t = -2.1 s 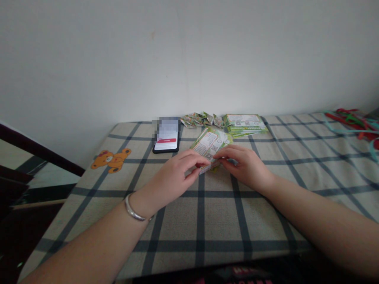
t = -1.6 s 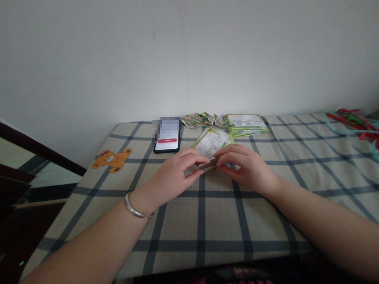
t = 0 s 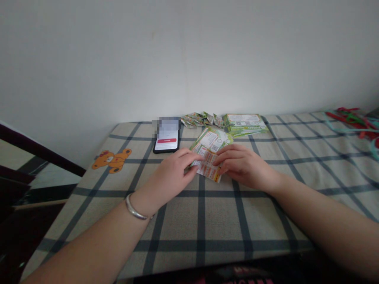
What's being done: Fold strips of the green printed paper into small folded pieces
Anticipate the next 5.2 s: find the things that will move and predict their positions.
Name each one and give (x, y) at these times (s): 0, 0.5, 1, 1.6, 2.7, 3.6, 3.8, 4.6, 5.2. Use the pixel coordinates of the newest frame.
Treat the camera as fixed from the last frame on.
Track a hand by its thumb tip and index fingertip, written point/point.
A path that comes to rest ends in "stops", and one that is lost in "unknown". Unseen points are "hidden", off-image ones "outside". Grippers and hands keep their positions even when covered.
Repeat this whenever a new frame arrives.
left hand: (196, 167)/(204, 160) (197, 175)/(200, 169) (197, 171)/(201, 166) (199, 174)/(202, 171) (204, 181)/(210, 180) (204, 181)/(212, 177) (205, 180)/(212, 178) (205, 183)/(214, 177) (207, 182)/(210, 178)
right hand: (222, 170)/(219, 176) (224, 171)/(218, 173) (219, 181)/(209, 179) (221, 175)/(215, 179) (216, 165)/(215, 165) (215, 168)/(211, 167) stops

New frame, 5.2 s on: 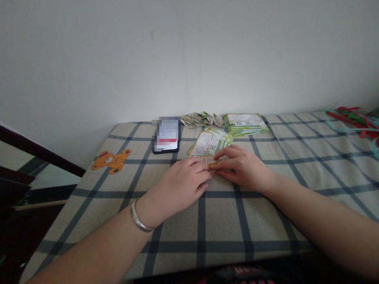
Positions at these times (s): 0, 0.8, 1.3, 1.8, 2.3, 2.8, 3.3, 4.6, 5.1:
left hand: (208, 183)/(211, 179) (207, 189)/(210, 181) (208, 189)/(209, 181) (209, 188)/(210, 181) (208, 185)/(211, 182) (208, 186)/(211, 183) (207, 187)/(212, 182) (206, 180)/(209, 177) (206, 178)/(203, 177)
right hand: (218, 172)/(211, 171) (220, 176)/(217, 178) (220, 178)/(215, 179) (221, 177)/(216, 177) (226, 170)/(229, 173) (229, 167)/(230, 171) (229, 166)/(225, 168) (227, 167)/(227, 171) (218, 174)/(222, 175)

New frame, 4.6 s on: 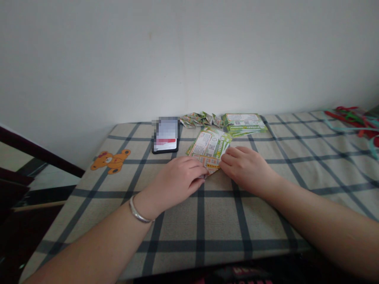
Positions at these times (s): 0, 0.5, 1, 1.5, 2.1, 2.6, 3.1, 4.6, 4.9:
left hand: (204, 179)/(207, 177) (204, 177)/(201, 176) (197, 171)/(201, 171) (197, 169)/(204, 168) (199, 170)/(202, 147) (199, 168)/(208, 157) (203, 181)/(213, 175) (202, 184)/(212, 180) (203, 182)/(210, 181)
right hand: (224, 166)/(225, 170) (216, 173)/(219, 174) (218, 170)/(212, 163) (226, 163)/(218, 161) (224, 160)/(218, 153) (220, 161)/(214, 153) (224, 159)/(215, 151) (221, 164)/(220, 165) (216, 162)/(218, 164)

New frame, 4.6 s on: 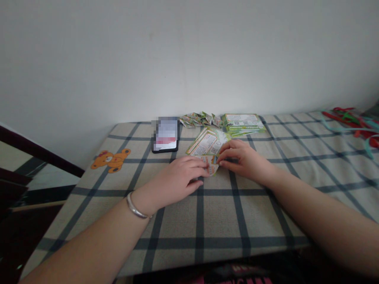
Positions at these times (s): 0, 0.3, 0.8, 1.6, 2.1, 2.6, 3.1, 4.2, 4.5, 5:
right hand: (220, 163)/(218, 164) (215, 160)/(217, 163) (213, 160)/(214, 161) (213, 160)/(215, 161) (213, 165)/(212, 162) (213, 169)/(212, 165) (213, 168)/(212, 165) (216, 165)/(213, 166) (214, 173)/(210, 175) (214, 173)/(211, 174)

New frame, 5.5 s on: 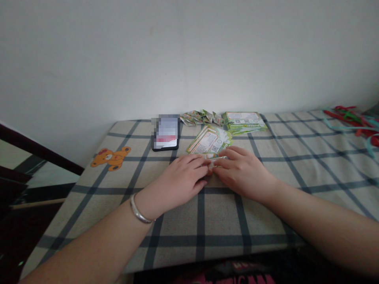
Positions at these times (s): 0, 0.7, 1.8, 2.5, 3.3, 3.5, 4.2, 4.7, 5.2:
green printed paper strip: (211, 164) (213, 164) (212, 164) (211, 165) (214, 173) (213, 175) (211, 177) (209, 177) (206, 179)
left hand: (206, 181)/(210, 173) (205, 181)/(212, 174) (201, 183)/(210, 177) (203, 181)/(208, 175) (204, 179)/(208, 172) (203, 174)/(206, 170) (199, 173)/(205, 171) (200, 173)/(205, 172) (199, 170)/(199, 171)
right hand: (217, 172)/(216, 172) (228, 164)/(221, 165) (228, 159)/(226, 163) (218, 163)/(209, 152) (220, 166)/(214, 164) (219, 169)/(214, 167) (222, 174)/(213, 170) (220, 176)/(212, 174) (217, 179)/(214, 179)

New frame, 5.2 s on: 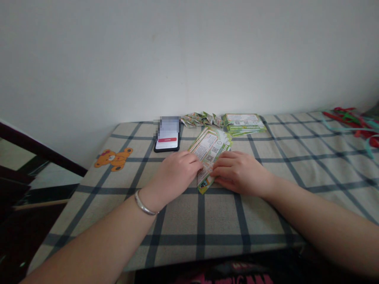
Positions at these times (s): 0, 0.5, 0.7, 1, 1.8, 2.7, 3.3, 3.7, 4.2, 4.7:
left hand: (199, 170)/(199, 170) (203, 174)/(202, 175) (203, 174)/(203, 175) (201, 174)/(201, 174) (202, 183)/(202, 174) (204, 178)/(203, 175) (204, 174)/(200, 175) (204, 174)/(199, 176) (204, 174)/(200, 174) (203, 171)/(202, 170)
right hand: (216, 179)/(213, 178) (214, 179)/(214, 179) (214, 179)/(214, 181) (213, 179)/(213, 180) (215, 180)/(213, 178) (213, 176)/(214, 178) (212, 172)/(213, 176) (211, 171)/(212, 174) (211, 170)/(210, 172) (211, 169)/(210, 169)

